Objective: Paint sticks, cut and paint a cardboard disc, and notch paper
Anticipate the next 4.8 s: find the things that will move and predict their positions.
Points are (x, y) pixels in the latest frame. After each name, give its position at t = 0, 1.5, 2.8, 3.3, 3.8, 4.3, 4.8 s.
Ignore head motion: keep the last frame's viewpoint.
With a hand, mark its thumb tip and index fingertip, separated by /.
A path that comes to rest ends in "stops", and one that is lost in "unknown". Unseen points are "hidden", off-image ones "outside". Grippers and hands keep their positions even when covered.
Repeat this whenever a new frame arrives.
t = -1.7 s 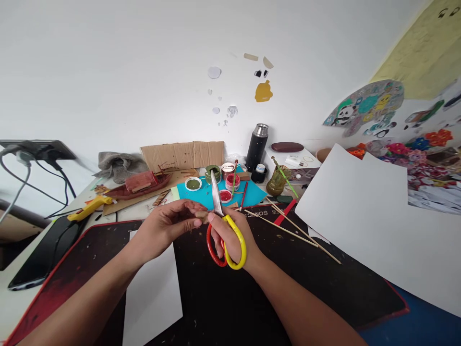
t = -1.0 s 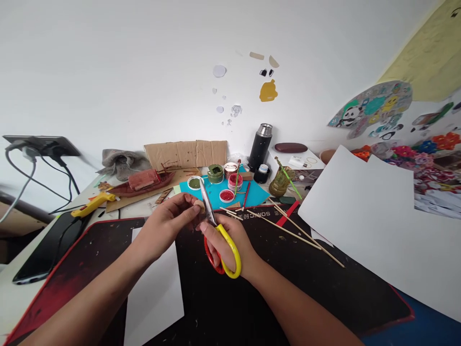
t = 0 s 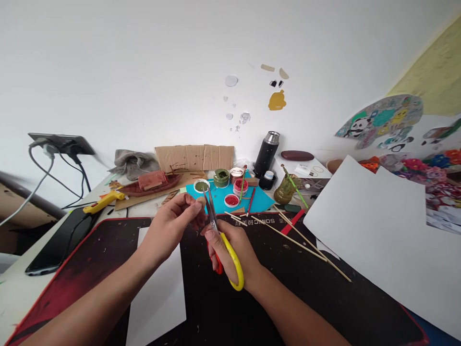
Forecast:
right hand: (202, 228)/(205, 240) (199, 233)/(208, 245) (203, 228)/(200, 241) (208, 239)/(195, 236) (196, 234)/(202, 243) (194, 238)/(204, 246) (193, 238)/(202, 245)

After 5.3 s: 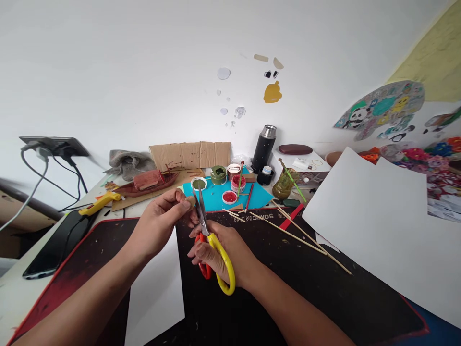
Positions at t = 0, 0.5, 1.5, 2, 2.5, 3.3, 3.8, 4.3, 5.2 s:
scissors with red and yellow handles: (208, 237) (212, 238) (212, 237) (213, 236) (211, 236) (211, 236) (212, 237) (211, 237) (227, 219)
small brown cardboard disc: (191, 202) (192, 204) (192, 205) (194, 205) (193, 203) (193, 203) (193, 204) (193, 204) (202, 207)
left hand: (195, 200)/(185, 209) (195, 202)/(186, 212) (196, 203)/(187, 212) (198, 203)/(189, 212) (197, 202)/(186, 212) (198, 202)/(186, 211) (198, 202)/(187, 213) (198, 201)/(189, 212) (205, 207)/(198, 218)
right hand: (188, 247)/(192, 240) (186, 240)/(198, 245) (187, 240)/(202, 247) (189, 238)/(204, 246) (185, 241)/(199, 244) (186, 240)/(198, 243) (185, 241)/(201, 245) (186, 238)/(203, 246) (210, 211)/(215, 228)

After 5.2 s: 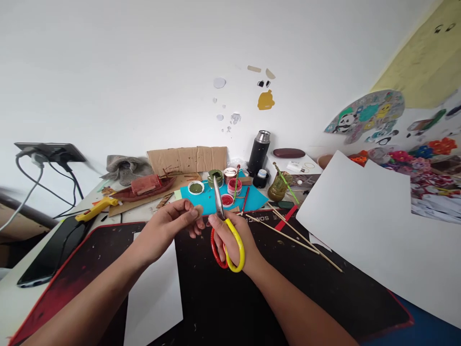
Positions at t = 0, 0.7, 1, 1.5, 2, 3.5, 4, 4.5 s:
scissors with red and yellow handles: (223, 221) (229, 216) (227, 217) (229, 214) (227, 216) (219, 222) (212, 231) (212, 234)
small brown cardboard disc: (199, 210) (210, 219) (208, 219) (205, 216) (207, 219) (192, 207) (188, 200) (193, 206)
left hand: (202, 210)/(195, 221) (212, 229)/(206, 216) (211, 223)/(203, 218) (208, 220)/(200, 216) (208, 223)/(204, 217) (196, 202)/(189, 209) (193, 200)/(185, 196) (200, 206)/(189, 200)
right hand: (207, 214)/(212, 230) (213, 210)/(217, 222) (211, 212)/(215, 223) (217, 207)/(220, 225) (213, 212)/(217, 225) (208, 214)/(199, 228) (197, 226)/(197, 238) (194, 233)/(199, 242)

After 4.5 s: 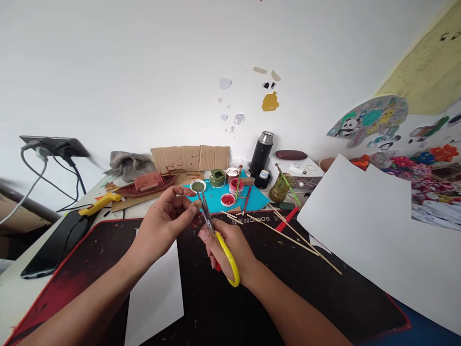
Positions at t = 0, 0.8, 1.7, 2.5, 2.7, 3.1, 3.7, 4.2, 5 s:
scissors with red and yellow handles: (214, 233) (213, 233) (224, 221) (229, 217) (228, 217) (229, 215) (228, 216) (230, 214) (226, 219)
small brown cardboard disc: (197, 204) (197, 206) (197, 203) (212, 218) (210, 219) (208, 215) (210, 217) (210, 216) (209, 220)
left hand: (204, 204)/(193, 198) (204, 203)/(194, 198) (203, 202)/(197, 199) (217, 219)/(210, 210) (214, 226)/(212, 218) (212, 220)/(210, 214) (212, 221)/(209, 215) (212, 220)/(209, 215) (218, 220)/(205, 224)
right hand: (197, 231)/(201, 240) (195, 231)/(205, 244) (212, 212)/(211, 228) (212, 211)/(219, 226) (210, 213)/(218, 225) (211, 211)/(220, 226) (212, 214)/(218, 224) (214, 210)/(218, 222) (208, 215)/(214, 223)

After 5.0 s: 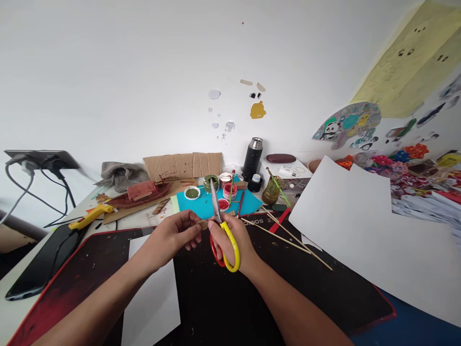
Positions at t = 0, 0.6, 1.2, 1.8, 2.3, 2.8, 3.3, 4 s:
left hand: (211, 224)/(200, 230) (212, 224)/(204, 225) (211, 228)/(205, 222) (210, 227)/(205, 217) (208, 225)/(202, 217) (208, 228)/(205, 216) (210, 229)/(204, 221) (209, 227)/(207, 226)
right hand: (202, 220)/(208, 229) (202, 219)/(209, 228) (205, 217)/(212, 229) (206, 215)/(213, 226) (209, 214)/(215, 227) (207, 216)/(213, 228) (206, 218)/(212, 228) (202, 222)/(208, 230)

